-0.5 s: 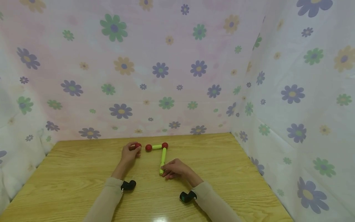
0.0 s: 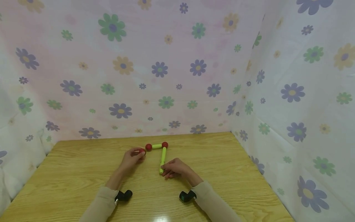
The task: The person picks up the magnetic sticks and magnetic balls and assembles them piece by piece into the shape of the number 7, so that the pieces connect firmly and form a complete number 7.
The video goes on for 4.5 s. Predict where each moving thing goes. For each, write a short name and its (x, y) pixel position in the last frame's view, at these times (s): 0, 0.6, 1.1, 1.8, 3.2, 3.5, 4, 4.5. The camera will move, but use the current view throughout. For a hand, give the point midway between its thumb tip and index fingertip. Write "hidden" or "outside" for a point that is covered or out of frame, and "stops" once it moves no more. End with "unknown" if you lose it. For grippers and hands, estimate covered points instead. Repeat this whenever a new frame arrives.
red magnetic ball: (142, 152) (152, 162) (153, 167) (154, 170) (156, 171) stops
left hand: (147, 152) (156, 162) (158, 167) (159, 171) stops

